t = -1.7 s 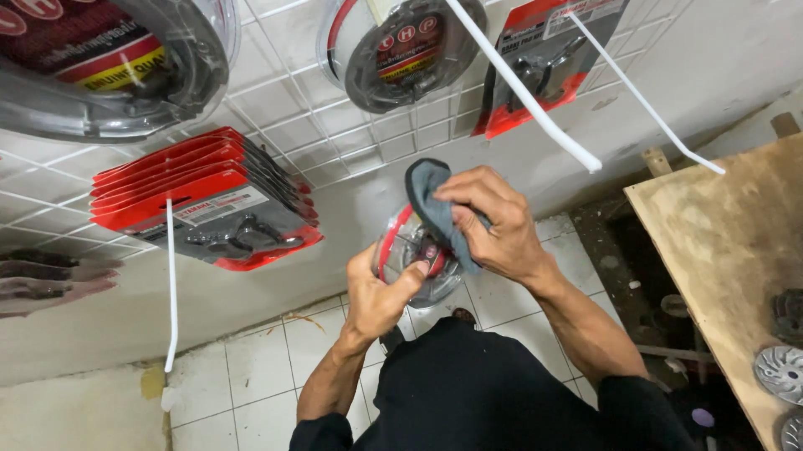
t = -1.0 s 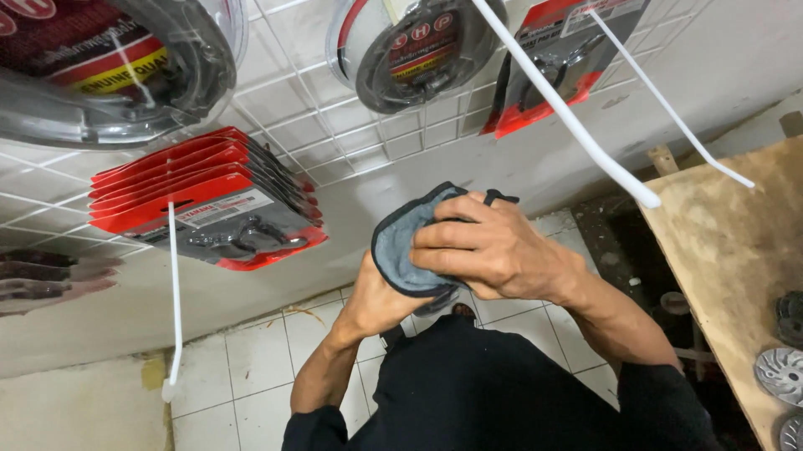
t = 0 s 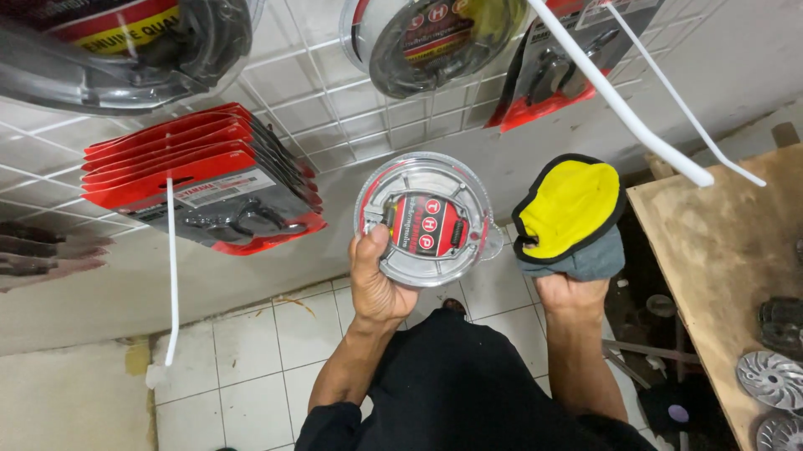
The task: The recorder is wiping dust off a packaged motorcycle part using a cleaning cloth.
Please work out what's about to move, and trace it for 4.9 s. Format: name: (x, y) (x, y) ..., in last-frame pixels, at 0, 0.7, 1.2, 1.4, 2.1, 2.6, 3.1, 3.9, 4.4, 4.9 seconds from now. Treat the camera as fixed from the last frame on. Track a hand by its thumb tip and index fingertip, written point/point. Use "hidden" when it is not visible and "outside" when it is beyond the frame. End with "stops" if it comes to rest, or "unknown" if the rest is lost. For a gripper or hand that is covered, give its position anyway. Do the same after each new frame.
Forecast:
round clear brake shoe package: (423, 220) (419, 221) (430, 210) (426, 210) (428, 213) (419, 218) (420, 225) (413, 212) (427, 236) (417, 249)
gray and yellow cleaning cloth: (571, 217) (442, 209) (419, 224) (413, 220) (419, 228) (449, 201) (465, 183) (474, 263) (501, 227) (447, 209)
left hand: (386, 229)/(393, 199) (418, 244)/(409, 205) (409, 247)/(411, 225) (415, 248)/(405, 209) (416, 254)/(408, 220) (418, 242)/(412, 212) (411, 240)/(409, 213) (410, 260)/(374, 217) (427, 271)/(426, 225) (431, 279)/(419, 272)
right hand: (545, 249)/(575, 212) (444, 217)/(438, 210) (418, 241)/(405, 237) (415, 230)/(404, 226) (417, 237)/(410, 239) (452, 199)/(443, 198) (464, 186)/(460, 186) (478, 233)/(459, 221) (468, 238)/(483, 199) (438, 234)/(429, 211)

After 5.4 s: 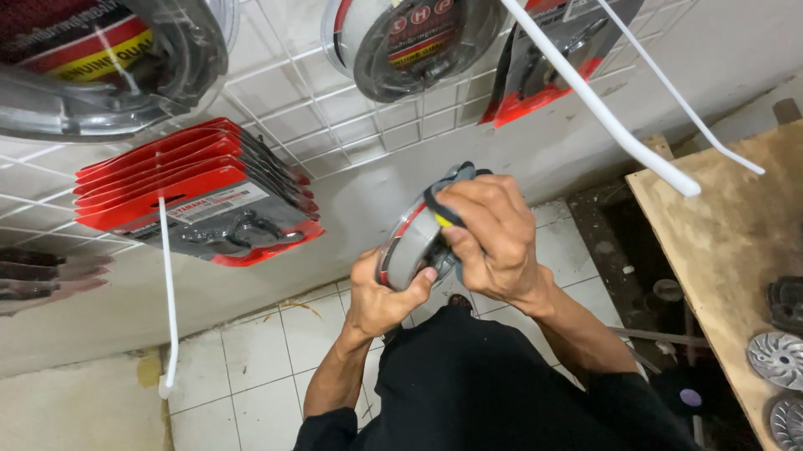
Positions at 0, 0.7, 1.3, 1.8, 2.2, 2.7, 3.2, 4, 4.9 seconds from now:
round clear brake shoe package: (417, 246) (406, 253) (401, 247) (405, 251) (402, 248) (413, 246) (410, 246) (408, 238) (416, 221)
gray and yellow cleaning cloth: (448, 204) (484, 223) (464, 198) (457, 215) (462, 209) (471, 216) (455, 195) (457, 207) (438, 225)
left hand: (433, 274)/(420, 274) (420, 293)/(403, 263) (414, 284)/(405, 262) (411, 286)/(397, 299) (409, 287)/(402, 271) (424, 287)/(415, 274) (425, 279)/(415, 279) (427, 270)/(415, 261) (408, 269)/(408, 252)
right hand: (444, 225)/(430, 198) (494, 240)/(480, 209) (451, 235)/(456, 206) (451, 215)/(445, 211) (437, 246)/(425, 233) (446, 256)/(444, 241) (435, 247)/(416, 230) (466, 197)/(441, 204) (417, 277)/(400, 257)

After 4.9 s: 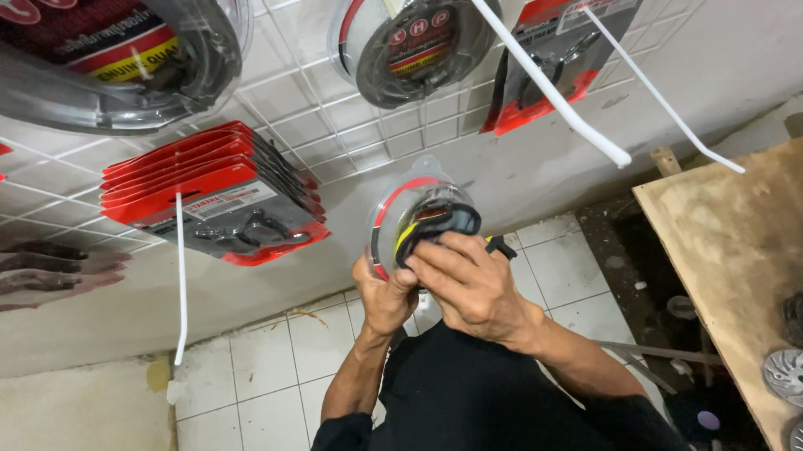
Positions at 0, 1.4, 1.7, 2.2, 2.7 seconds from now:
round clear brake shoe package: (419, 227) (530, 261) (534, 237) (536, 247) (547, 252)
gray and yellow cleaning cloth: (439, 229) (566, 318) (576, 319) (588, 331) (617, 347)
left hand: (411, 272)/(412, 257) (489, 417)/(520, 227) (492, 379)/(465, 215) (497, 415)/(464, 232) (497, 203)/(519, 85)
right hand: (419, 278)/(404, 259) (583, 281)/(592, 204) (596, 273)/(593, 222) (602, 275)/(592, 237) (626, 284)/(614, 228)

